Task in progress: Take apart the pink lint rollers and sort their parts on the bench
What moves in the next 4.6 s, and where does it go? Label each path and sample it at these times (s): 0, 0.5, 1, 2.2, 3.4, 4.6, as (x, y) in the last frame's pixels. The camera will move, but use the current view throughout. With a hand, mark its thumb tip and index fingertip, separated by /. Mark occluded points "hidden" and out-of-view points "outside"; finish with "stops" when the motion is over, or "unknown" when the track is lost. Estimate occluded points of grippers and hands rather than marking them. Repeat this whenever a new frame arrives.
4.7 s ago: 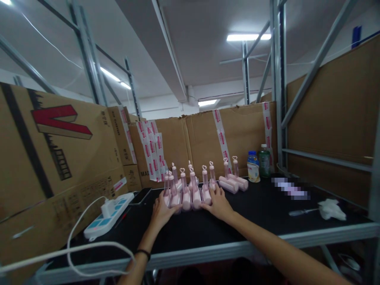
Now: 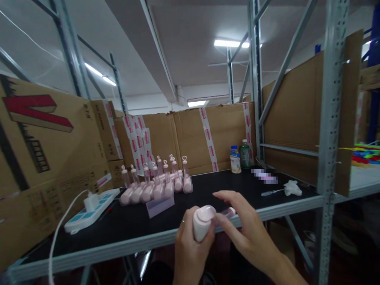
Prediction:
pink lint roller frame: (207, 213) (217, 224) (218, 228) (210, 180) (237, 183) (237, 183)
clear pink roller handle: (227, 213) hidden hidden (223, 186) (250, 192) (250, 192)
white adhesive roll: (201, 227) (212, 236) (209, 236) (206, 174) (206, 178) (206, 178)
left hand: (209, 220)/(201, 212) (221, 235)/(214, 223) (222, 236)/(214, 222) (214, 172)/(208, 172) (212, 176)/(209, 173) (212, 178)/(210, 175)
right hand: (219, 213)/(214, 205) (216, 227)/(208, 224) (219, 235)/(205, 215) (206, 170)/(211, 171) (206, 170)/(208, 172) (208, 170)/(212, 173)

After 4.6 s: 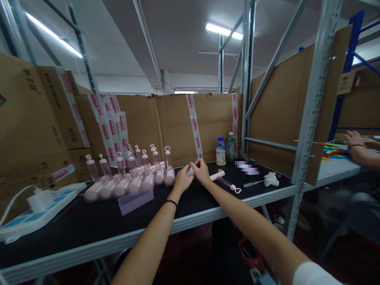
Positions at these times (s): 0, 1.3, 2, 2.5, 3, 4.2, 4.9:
white adhesive roll: (190, 171) (183, 172) (181, 164) (180, 164) hidden (208, 170) (240, 173)
round pink end cap: (194, 165) (203, 164) hidden hidden hidden hidden (197, 171)
round pink end cap: hidden hidden (194, 163) (195, 162) (198, 174) hidden (192, 178)
left hand: (196, 171)/(194, 168) (188, 168)/(184, 163) (179, 163)/(172, 162) (180, 163)/(172, 161) unknown
right hand: (192, 163)/(196, 166) (201, 160)/(202, 164) (190, 166)/(193, 161) (194, 161)/(196, 160) (193, 171)/(195, 170) (199, 184)/(199, 172) (240, 170)/(243, 170)

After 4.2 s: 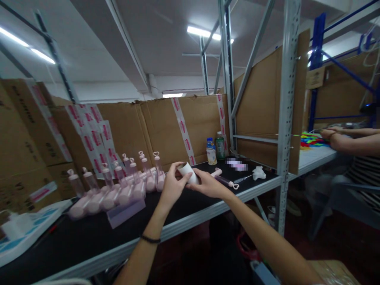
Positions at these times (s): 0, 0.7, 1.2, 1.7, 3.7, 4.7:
pink lint roller frame: (216, 173) (216, 173) (191, 172) (191, 233) (192, 262) (195, 281)
clear pink roller handle: (227, 183) (227, 183) (205, 180) hidden hidden hidden
white adhesive roll: (189, 174) (229, 171) (226, 171) stops
clear-handled screwdriver: (242, 180) (242, 180) (242, 180) (242, 180) (220, 213) (218, 216)
left hand: (190, 172)/(185, 164) (202, 195)/(204, 196) (198, 188)/(203, 189) (186, 244)/(194, 228) (189, 270)/(195, 259) (199, 272)/(198, 258)
right hand: (189, 187)/(188, 175) (229, 169)/(232, 168) (205, 182)/(206, 181) (193, 242)/(197, 195) (230, 186)/(224, 195) (215, 192)/(222, 204)

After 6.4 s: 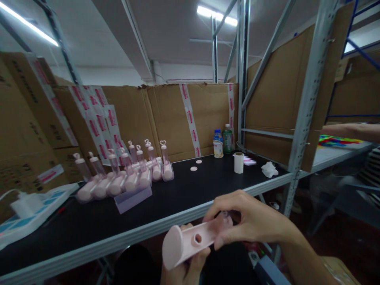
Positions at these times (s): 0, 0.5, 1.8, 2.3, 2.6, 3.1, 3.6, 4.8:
pink lint roller frame: (198, 238) (202, 178) (199, 174) stops
clear pink roller handle: hidden (170, 221) (186, 165) hidden hidden hidden hidden hidden
pink lint roller with heart handle: (167, 166) (167, 166) (167, 166) (167, 160) (166, 169) (166, 167) (182, 179) (188, 199)
translucent purple roller cover: hidden hidden hidden hidden hidden hidden (174, 193) (168, 188)
white adhesive roll: hidden hidden hidden hidden hidden hidden (177, 190) (179, 215)
clear-handled screwdriver: (225, 215) hidden hidden hidden (223, 175) stops
left hand: (202, 241)/(202, 236) (159, 212)/(155, 208) (193, 163)/(190, 161) (174, 154)/(170, 152) (164, 156)/(158, 157) (167, 154)/(165, 156) (175, 190)/(167, 172) (194, 208)/(190, 204)
right hand: (215, 244)/(206, 221) (208, 168)/(211, 169) (206, 178)/(211, 180) (213, 182)/(210, 179) (218, 179)/(205, 178) (206, 170)/(201, 165) (182, 173)/(180, 180) (199, 205)/(204, 210)

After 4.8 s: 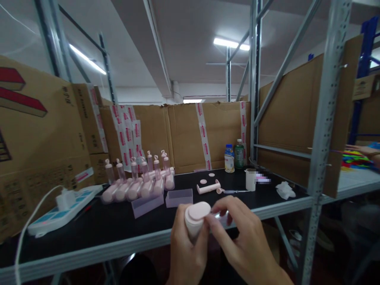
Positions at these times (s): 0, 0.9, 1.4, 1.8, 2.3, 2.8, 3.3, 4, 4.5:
pink lint roller with heart handle: (201, 211) (222, 247) (221, 240) hidden hidden hidden hidden (210, 230) (221, 202)
white adhesive roll: (192, 224) (215, 262) (213, 255) (218, 242) (217, 247) (212, 255) (211, 258) (195, 233) (190, 181)
left hand: (206, 219)/(202, 215) (231, 255)/(222, 244) (225, 251)/(220, 230) (221, 244)/(215, 211) (220, 252)/(215, 217) (217, 258)/(213, 221) (215, 254)/(215, 231) (214, 233)/(206, 226) (185, 164)/(189, 172)
right hand: (210, 217)/(215, 222) (204, 231)/(220, 242) (208, 225)/(222, 235) (220, 212)/(225, 232) (216, 215)/(225, 229) (212, 224)/(219, 238) (206, 225)/(218, 242) (201, 207)/(211, 227) (216, 176)/(220, 191)

